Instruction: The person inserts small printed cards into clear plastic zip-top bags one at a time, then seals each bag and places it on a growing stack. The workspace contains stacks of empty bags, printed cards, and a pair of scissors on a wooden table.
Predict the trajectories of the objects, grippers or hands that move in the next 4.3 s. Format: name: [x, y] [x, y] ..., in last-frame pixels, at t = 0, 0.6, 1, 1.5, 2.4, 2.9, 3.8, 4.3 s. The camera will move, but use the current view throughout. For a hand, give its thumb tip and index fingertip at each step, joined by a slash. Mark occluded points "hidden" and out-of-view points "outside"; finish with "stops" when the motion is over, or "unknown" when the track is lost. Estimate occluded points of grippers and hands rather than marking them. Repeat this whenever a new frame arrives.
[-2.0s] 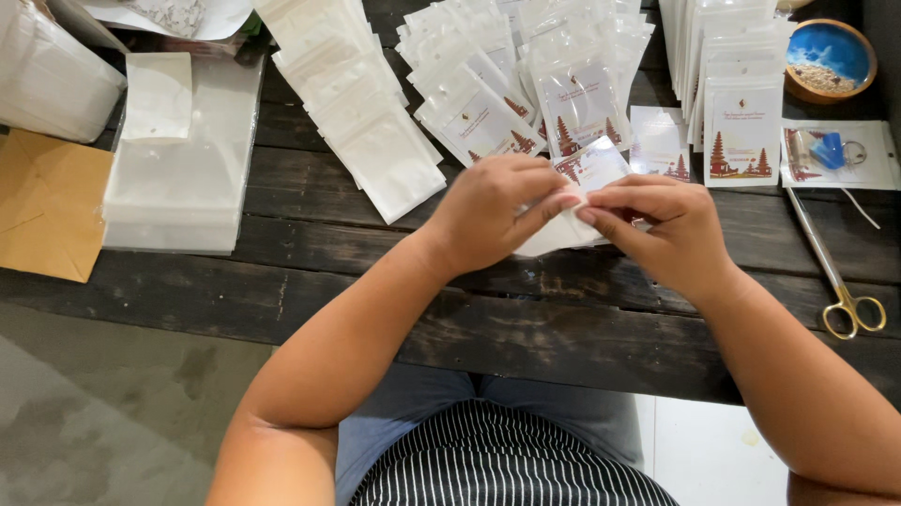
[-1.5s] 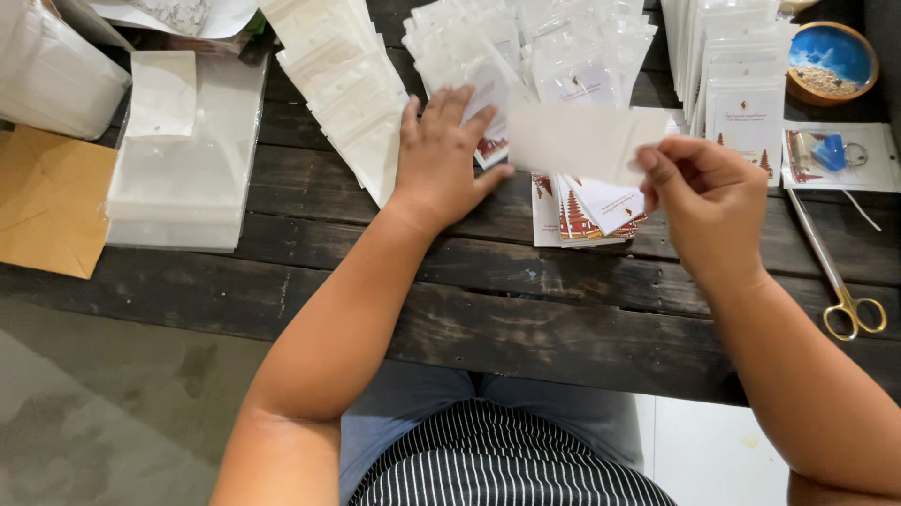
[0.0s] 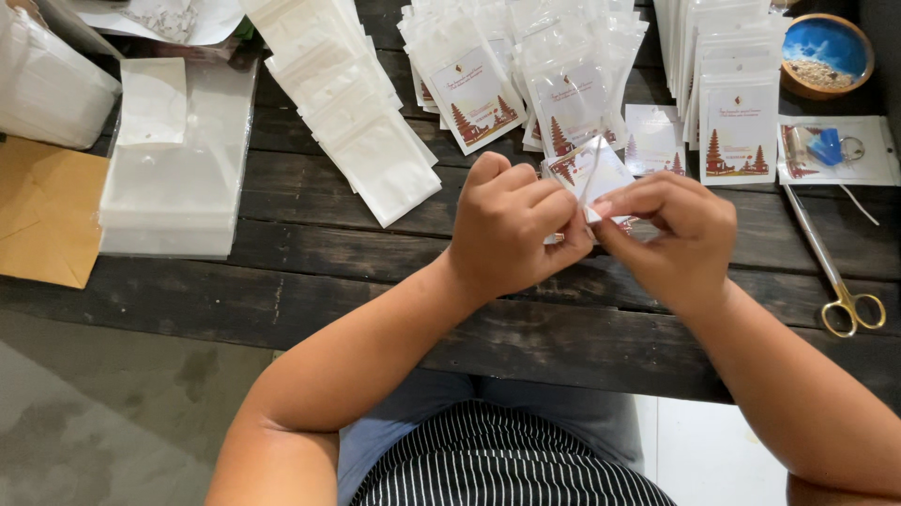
clear zip-top bag with white back: [588, 190] [593, 210] [578, 210] [572, 217] [541, 172] [544, 173] [533, 165] [534, 168]
printed card with red temple design: [591, 171] [591, 171] [591, 171] [591, 171] [607, 188] [608, 182] [608, 166] [609, 157]
left hand: [575, 210]/[556, 224] [614, 264]/[614, 161] [594, 262]/[599, 151] [590, 252]/[592, 158] [575, 211]/[545, 123] [576, 216]/[547, 126] [559, 202]/[551, 132] [570, 213]/[545, 116]
right hand: [590, 206]/[604, 209] [611, 209]/[654, 212] [595, 212]/[613, 209] [597, 220]/[578, 190] [609, 187]/[627, 169] [621, 165]/[631, 156] [596, 191]/[620, 142] [611, 185]/[630, 125]

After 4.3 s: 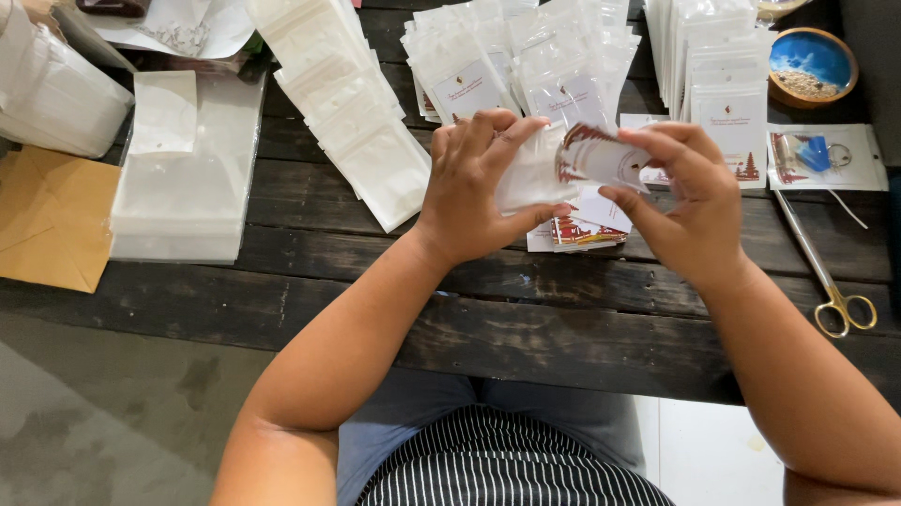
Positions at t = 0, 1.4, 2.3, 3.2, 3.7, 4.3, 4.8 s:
clear zip-top bag with white back: [532, 173] [541, 174] [538, 180] [553, 192] [512, 142] [460, 109] [460, 109]
printed card with red temple design: [602, 159] [562, 171] [538, 180] [544, 195] [509, 154] [458, 117] [458, 117]
clear zip-top bag with white back: [383, 173] [383, 173] [383, 173] [383, 173] [383, 173] [329, 151] [347, 142]
left hand: [567, 216]/[543, 124] [567, 221]/[548, 128] [569, 223]/[556, 132] [583, 239]/[578, 141] [498, 139]/[489, 128] [418, 111]/[391, 66] [353, 166]/[277, 104]
right hand: [606, 189]/[624, 132] [618, 175]/[607, 155] [601, 196]/[582, 174] [602, 223]/[566, 195] [628, 160]/[629, 146] [628, 164]/[622, 156] [622, 169]/[617, 157]

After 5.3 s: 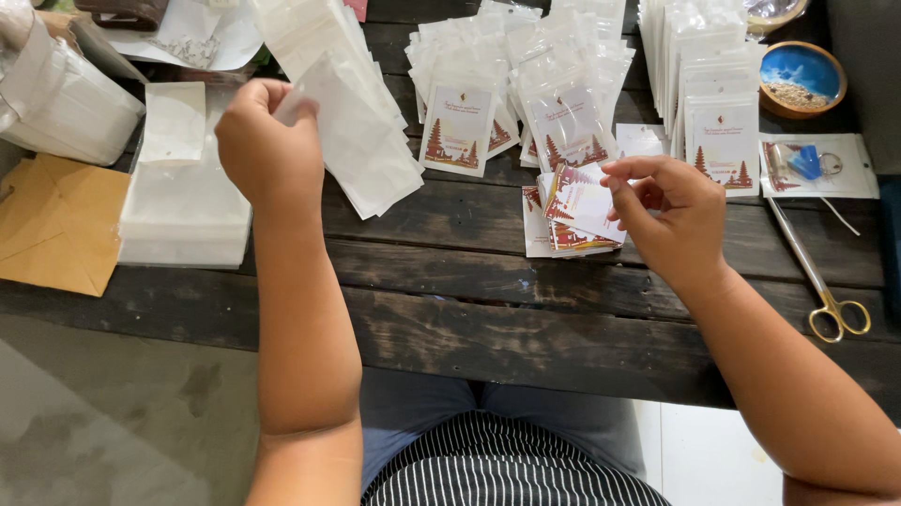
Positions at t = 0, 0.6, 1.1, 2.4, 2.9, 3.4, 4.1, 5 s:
clear zip-top bag with white back: [338, 119] [567, 190] [581, 185] [584, 180] [575, 193] [563, 205] [559, 217] [518, 171]
left hand: [305, 107]/[297, 108] [537, 192]/[564, 175] [568, 206]/[557, 189] [564, 218]/[540, 240] [593, 226]/[581, 149] [577, 236]/[577, 152] [560, 256]/[577, 179] [537, 200]/[523, 133]
right hand: [612, 178]/[608, 176] [578, 208]/[581, 194] [600, 194]/[606, 193] [593, 199]/[600, 207] [594, 205]/[623, 203] [595, 207]/[575, 200] [576, 239]/[559, 220] [590, 253]/[588, 188]

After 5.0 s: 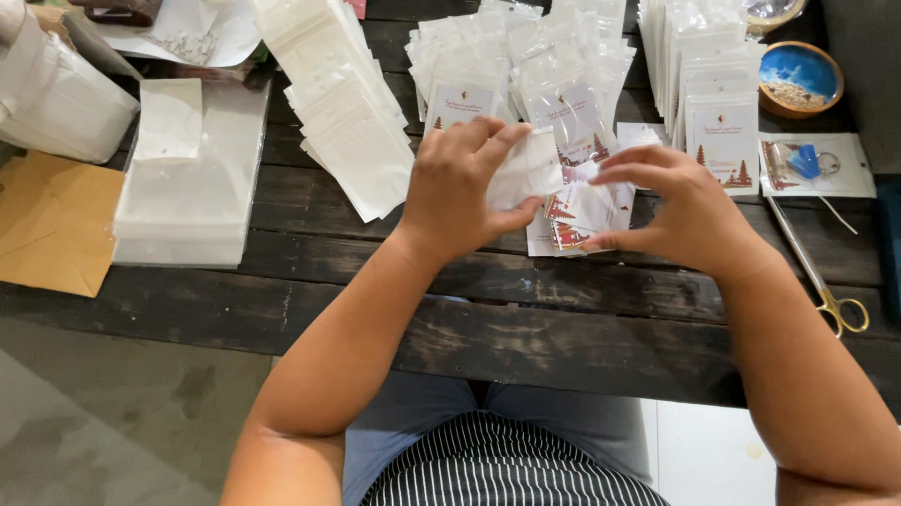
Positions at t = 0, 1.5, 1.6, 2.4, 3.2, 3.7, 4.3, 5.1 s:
clear zip-top bag with white back: [524, 169] [548, 212] [555, 224] [527, 171] [523, 186] [522, 185] [531, 190] [533, 193]
printed card with red temple design: [591, 207] [619, 176] [612, 184] [609, 158] [600, 182] [593, 176] [589, 187] [585, 181]
left hand: [541, 198]/[527, 131] [562, 256]/[568, 175] [566, 266]/[578, 193] [544, 207]/[530, 131] [550, 224]/[540, 147] [544, 223]/[537, 143] [548, 224]/[548, 152] [554, 230]/[552, 149]
right hand: [593, 252]/[591, 186] [638, 165]/[629, 142] [625, 175]/[614, 157] [604, 199]/[621, 141] [585, 233]/[591, 175] [586, 220]/[597, 171] [590, 219]/[590, 178] [589, 209]/[589, 168]

